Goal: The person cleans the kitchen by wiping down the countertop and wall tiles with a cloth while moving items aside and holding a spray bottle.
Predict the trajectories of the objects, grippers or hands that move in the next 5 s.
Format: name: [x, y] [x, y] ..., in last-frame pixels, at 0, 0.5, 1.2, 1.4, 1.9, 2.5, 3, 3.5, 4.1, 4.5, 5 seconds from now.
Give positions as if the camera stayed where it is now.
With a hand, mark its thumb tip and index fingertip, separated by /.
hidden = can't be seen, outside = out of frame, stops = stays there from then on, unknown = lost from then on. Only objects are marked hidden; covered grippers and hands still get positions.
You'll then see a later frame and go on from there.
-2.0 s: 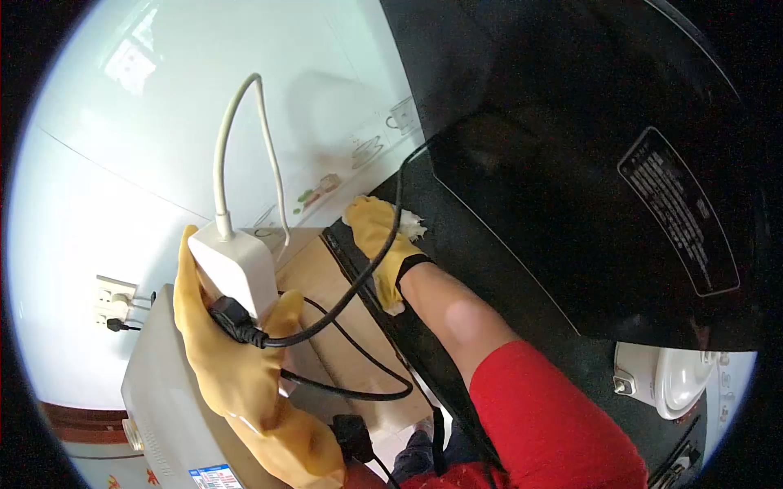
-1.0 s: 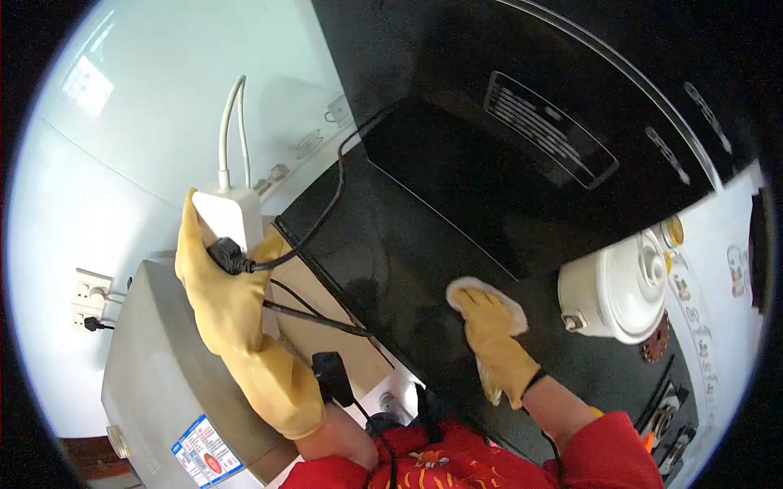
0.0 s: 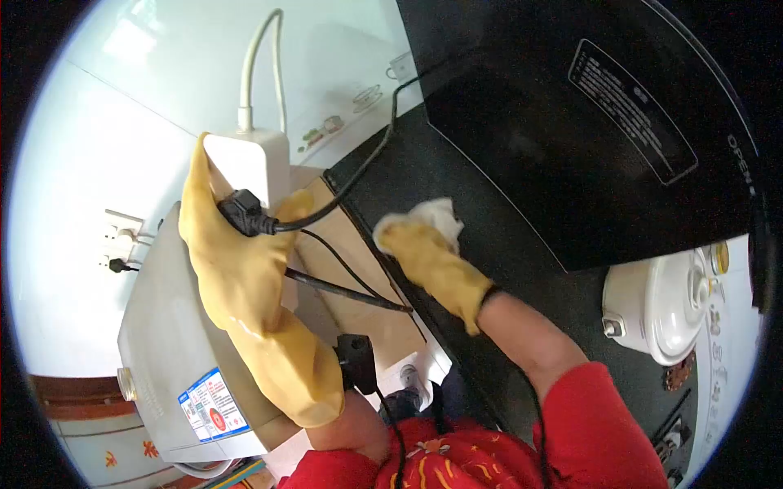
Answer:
white power strip with black plugs: hidden hidden hidden hidden [257, 188] [252, 176] [250, 182] [252, 167] [306, 161] [337, 157] [341, 181]
white cleaning cloth: [425, 226] [443, 243] [393, 218] [456, 299] [472, 325] [419, 189] [422, 194] [366, 204] [470, 198] [511, 288] [515, 299]
right hand: [402, 250]/[388, 243] [415, 257]/[399, 251] [357, 239]/[357, 234] [429, 334]/[416, 327] [532, 298]/[541, 262] [405, 206]/[401, 175] [418, 209]/[401, 192] [370, 219]/[357, 210] [466, 225]/[462, 178] [499, 308]/[500, 276] [495, 323]/[499, 299]

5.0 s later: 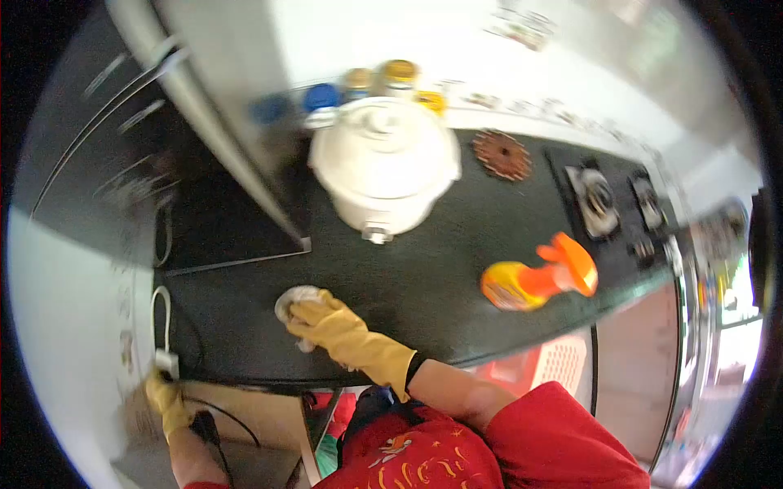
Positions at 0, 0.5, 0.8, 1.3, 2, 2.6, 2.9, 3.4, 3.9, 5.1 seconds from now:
white power strip with black plugs: [165, 367] [167, 380] [169, 388] stops
white cleaning cloth: [302, 311] [462, 345] [545, 323] [562, 318] [546, 320] [529, 307] [470, 347] [268, 385] [176, 347] [287, 299]
orange spray bottle: [536, 279] [536, 279] [536, 279] [548, 246] [520, 293] [360, 395] [361, 419] [336, 478] [310, 450] [334, 468]
left hand: [164, 367]/[162, 358] [219, 331]/[231, 312] [566, 291]/[535, 227] [566, 246]/[534, 214] [535, 280]/[512, 275] [340, 389]/[316, 389] [357, 409]/[318, 404] [345, 477]/[315, 467] [309, 447]/[285, 427] [331, 465]/[313, 447]
right hand: [312, 338]/[292, 324] [474, 372]/[456, 364] [547, 342]/[539, 339] [563, 335]/[559, 329] [546, 304]/[523, 289] [529, 294]/[504, 277] [481, 323]/[437, 318] [296, 379]/[268, 385] [169, 336]/[164, 332] [293, 306]/[277, 296]

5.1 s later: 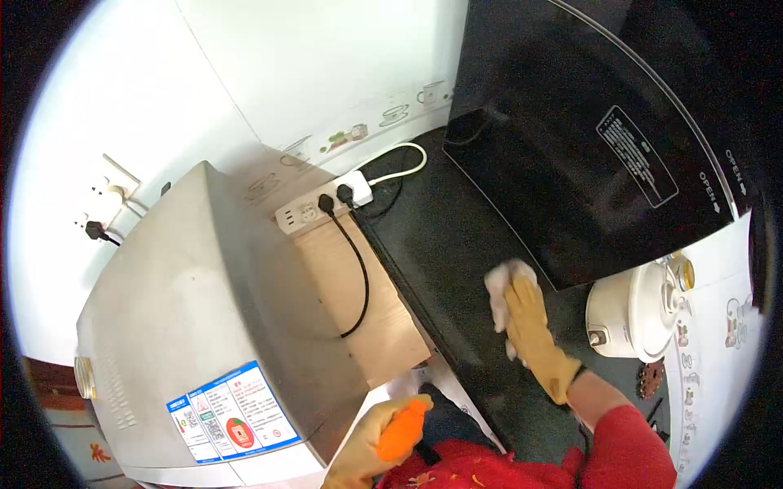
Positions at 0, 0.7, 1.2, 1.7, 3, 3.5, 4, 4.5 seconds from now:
white cleaning cloth: [508, 293] [430, 302] [436, 273] [395, 272] [528, 295] [574, 400] [505, 389] [582, 484]
orange spray bottle: [403, 432] [416, 456] [388, 455] [372, 475] [428, 447] [403, 475] [447, 469] [512, 468]
left hand: [423, 434]/[426, 407] [436, 458]/[442, 429] [410, 460]/[410, 431] [391, 476]/[387, 451] [452, 451]/[463, 422] [426, 485]/[440, 462] [460, 473]/[471, 454] [511, 477]/[523, 459]
right hand: [503, 301]/[502, 281] [442, 328]/[428, 316] [439, 297]/[430, 278] [387, 294]/[376, 276] [525, 307]/[523, 285] [556, 397]/[567, 389] [500, 403]/[501, 390] [581, 484]/[590, 475]

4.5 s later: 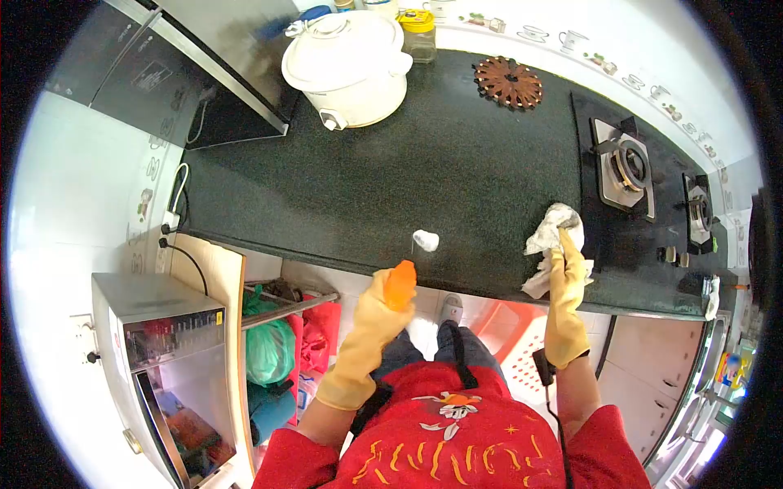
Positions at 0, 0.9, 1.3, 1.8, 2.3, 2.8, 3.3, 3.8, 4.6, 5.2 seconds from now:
white cleaning cloth: [554, 248] [302, 183] [564, 192] [254, 209] [540, 225] [553, 89] [515, 148] [474, 70] [465, 73] [549, 161]
orange spray bottle: [398, 291] [237, 306] [263, 276] [225, 310] [303, 246] [353, 239] [326, 255] [340, 235] [347, 248] [434, 135]
round brown wooden trivet: [508, 83] [508, 83] [508, 83] [508, 83] [508, 83] [508, 83] [508, 83] [439, 110] [440, 116] [419, 243]
left hand: [410, 301]/[402, 274] [258, 305]/[249, 283] [280, 274]/[269, 242] [248, 306]/[235, 278] [325, 247]/[317, 209] [381, 253]/[359, 208] [358, 269]/[349, 223] [370, 257]/[352, 222] [379, 260]/[369, 217] [455, 139]/[450, 114]
right hand: [551, 249]/[553, 230] [304, 200]/[308, 188] [542, 179]/[558, 171] [259, 223]/[263, 204] [527, 238]/[532, 214] [549, 87]/[548, 76] [518, 161]/[502, 145] [473, 69]/[471, 65] [458, 84]/[448, 77] [535, 171]/[534, 152]

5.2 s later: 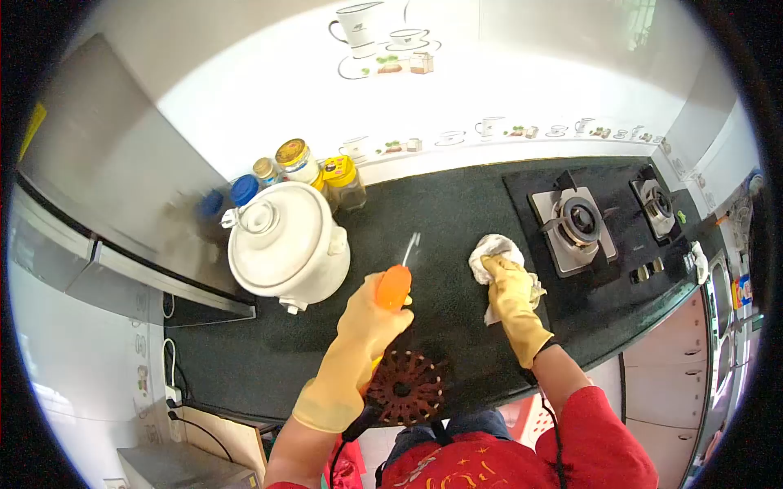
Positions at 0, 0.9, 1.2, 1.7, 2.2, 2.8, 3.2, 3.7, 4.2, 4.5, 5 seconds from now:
white cleaning cloth: [499, 267] [483, 183] [388, 196] [481, 184] [417, 247] [394, 210] [400, 304] [407, 313] stops
orange spray bottle: [387, 312] [341, 350] [343, 359] [343, 364] [344, 359] [303, 377] [215, 359] [208, 356] stops
white slow cooker with lid: [288, 246] [288, 246] [288, 246] [288, 246] [288, 246] [288, 246] [288, 246] [288, 246] [288, 246] [297, 242] [407, 214]
left hand: [406, 310]/[394, 283] [357, 323]/[332, 291] [356, 335]/[329, 305] [353, 345]/[327, 316] [356, 334]/[328, 303] [297, 357]/[261, 329] [198, 342]/[174, 325] [185, 366]/[160, 353] [203, 255]/[225, 243] [216, 240]/[247, 227] [332, 210]/[343, 202]
right hand: [489, 280]/[483, 263] [477, 183]/[473, 173] [383, 191]/[381, 182] [455, 179]/[460, 174] [418, 262]/[406, 254] [386, 224]/[376, 210] [391, 325]/[377, 310] [373, 225]/[374, 237] [355, 209]/[352, 238] [363, 208]/[359, 234] [473, 181]/[461, 193]

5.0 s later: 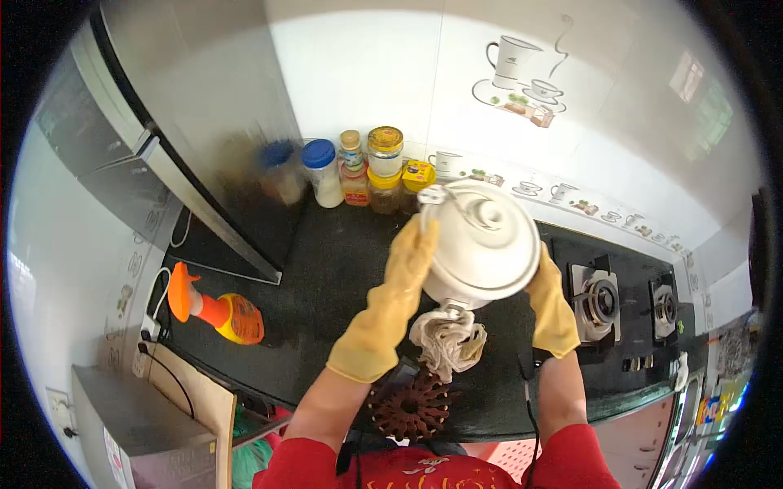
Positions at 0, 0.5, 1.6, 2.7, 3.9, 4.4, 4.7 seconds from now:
white cleaning cloth: [447, 341] [447, 341] [391, 235] [359, 284] [414, 322] stops
white slow cooker with lid: [478, 244] [558, 275] [554, 281] stops
clear jar with yellow labeled flip lid: [417, 182] [417, 182] [417, 182] [417, 182] [418, 195] [386, 220] [339, 241]
left hand: [435, 219]/[434, 212] [543, 273]/[530, 249] [315, 328]/[320, 315] [318, 341]/[325, 329] [391, 203]/[368, 192] [394, 240]/[372, 214] [351, 261]/[333, 237]
right hand: [541, 237]/[525, 243] [588, 287]/[587, 275] [380, 227]/[399, 209] [346, 294]/[329, 277] [430, 209]/[423, 187] [413, 234]/[399, 218] [375, 255]/[353, 237]

